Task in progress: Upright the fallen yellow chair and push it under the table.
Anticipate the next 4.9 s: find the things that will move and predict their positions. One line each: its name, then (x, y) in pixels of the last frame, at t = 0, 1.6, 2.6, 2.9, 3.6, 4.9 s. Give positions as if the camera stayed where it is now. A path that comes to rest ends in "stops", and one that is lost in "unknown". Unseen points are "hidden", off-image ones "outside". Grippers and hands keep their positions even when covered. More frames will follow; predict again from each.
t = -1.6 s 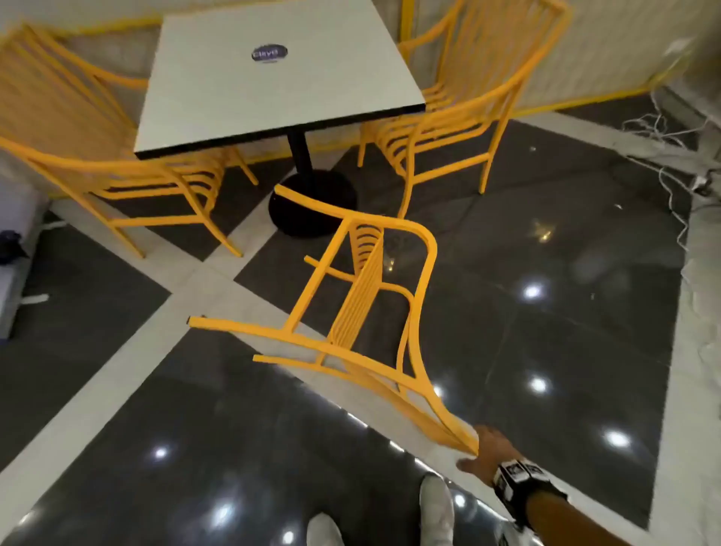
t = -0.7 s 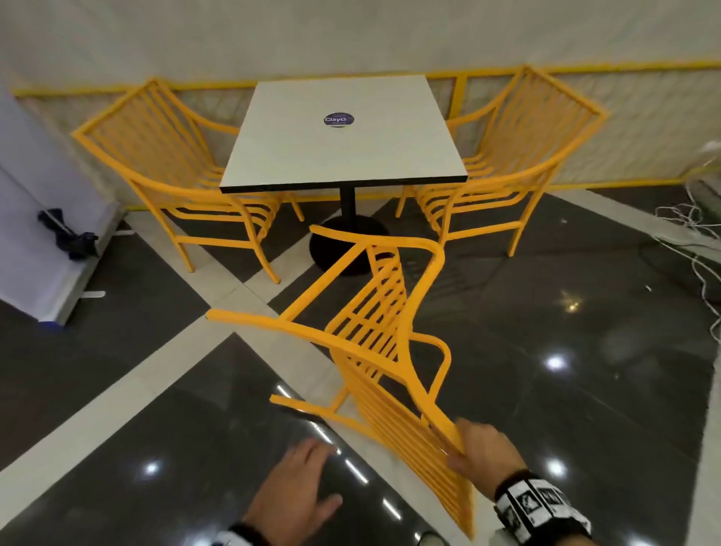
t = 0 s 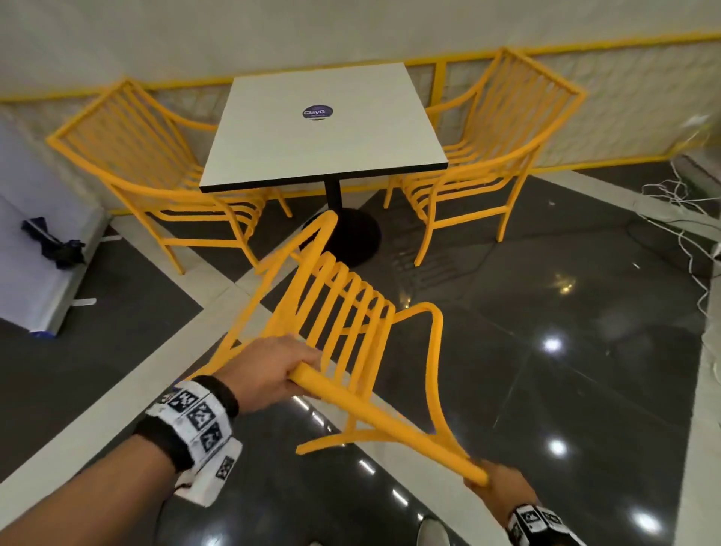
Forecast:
yellow slatted metal chair: (338, 343) hidden hidden hidden hidden (347, 262)

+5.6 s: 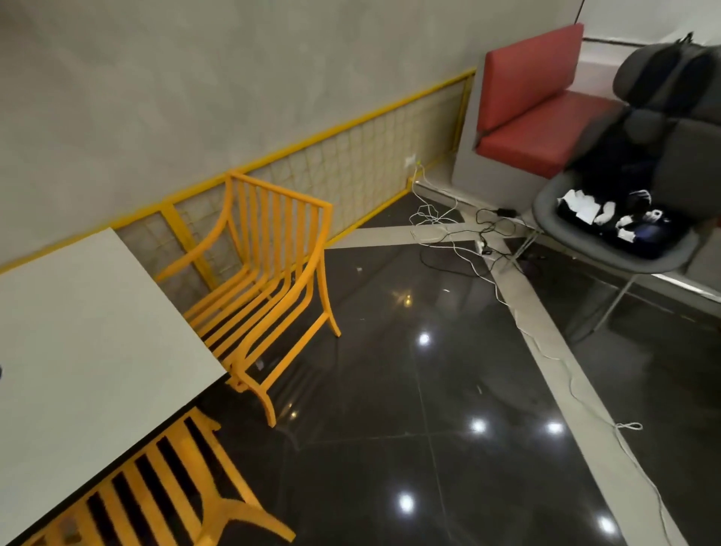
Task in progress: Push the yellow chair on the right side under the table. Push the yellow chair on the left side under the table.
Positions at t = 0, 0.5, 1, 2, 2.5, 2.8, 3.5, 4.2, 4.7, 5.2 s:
yellow slatted metal chair: (265, 287) (265, 287) (265, 287) hidden hidden hidden hidden hidden (253, 317) (253, 317)

